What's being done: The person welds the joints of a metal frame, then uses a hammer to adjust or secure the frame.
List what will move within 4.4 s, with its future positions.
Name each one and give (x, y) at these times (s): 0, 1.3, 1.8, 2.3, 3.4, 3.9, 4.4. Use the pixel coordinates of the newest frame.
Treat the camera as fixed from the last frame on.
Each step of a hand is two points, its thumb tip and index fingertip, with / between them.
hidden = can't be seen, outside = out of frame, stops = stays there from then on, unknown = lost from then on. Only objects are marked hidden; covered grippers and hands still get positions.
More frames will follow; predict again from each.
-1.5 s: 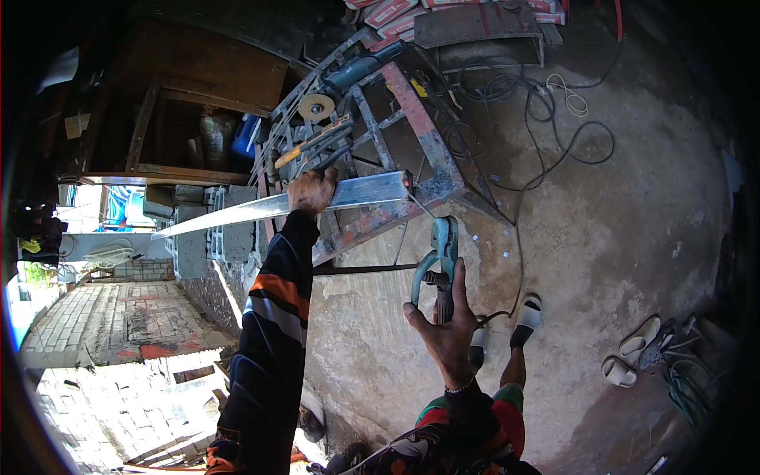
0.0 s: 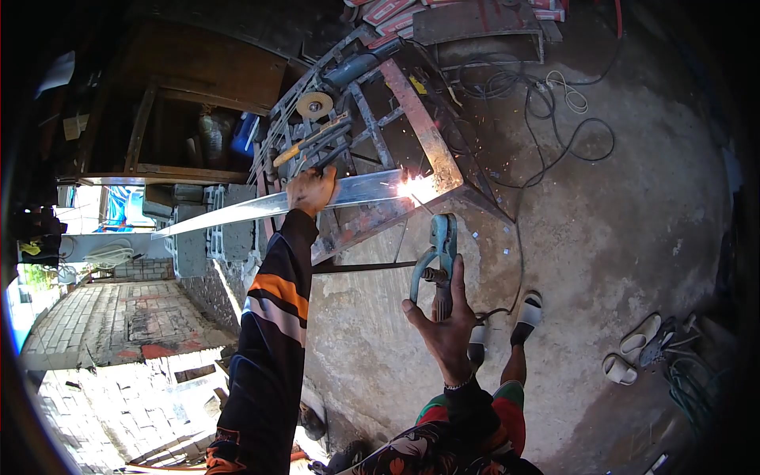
long rectangular steel tube: (283, 203) (278, 202) (276, 203) (263, 206) (274, 205) stops
teal welding electrode holder: (441, 262) (435, 119) (429, 128) stops
wooden-handled hammer: (305, 144) (305, 144) (305, 144) (305, 144) (263, 190) (441, 259) (430, 260)
right hand: (408, 305)/(460, 258) (444, 137)/(438, 111) (446, 145)/(432, 119) (446, 149)/(441, 115) (252, 219)/(266, 209) (442, 248)/(429, 254) (429, 253)/(420, 264)

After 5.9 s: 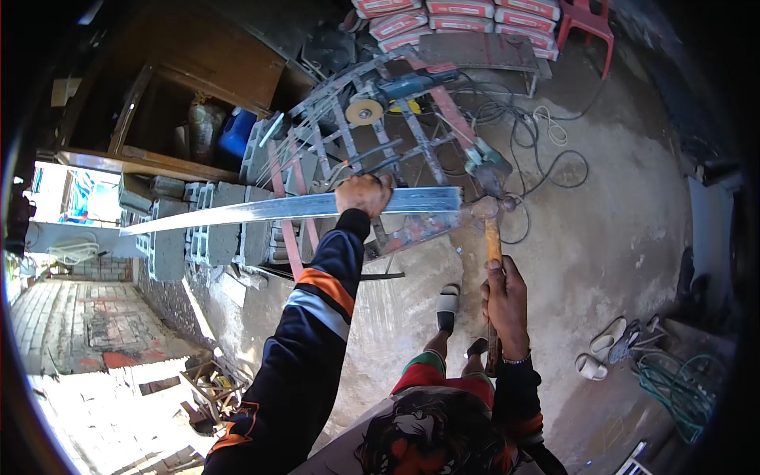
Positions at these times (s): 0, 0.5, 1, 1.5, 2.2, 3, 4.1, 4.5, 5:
long rectangular steel tube: (303, 207) (278, 208) (293, 206) (324, 204) stops
teal welding electrode holder: (487, 157) (487, 157) (487, 157) (487, 160) (573, 247) (504, 262) stops
wooden-handled hammer: (493, 261) (349, 147) (361, 145) stops
right hand: (492, 261)/(484, 270) (336, 154)/(332, 145) (368, 151)/(369, 148) (501, 175)/(495, 153) (553, 285)/(571, 251) (473, 302)/(514, 261) stops

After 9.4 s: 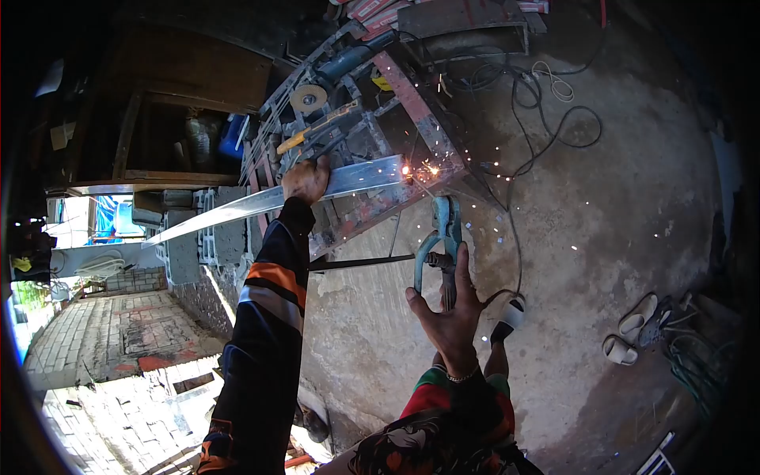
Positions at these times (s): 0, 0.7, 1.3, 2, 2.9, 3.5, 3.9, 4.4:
left hand: (324, 156)/(313, 173) (328, 163)/(318, 169) (327, 167)/(322, 169) (331, 163)/(318, 172) (326, 157)/(315, 174) (326, 159)/(317, 171) (332, 170)/(323, 166) (325, 158)/(315, 173)

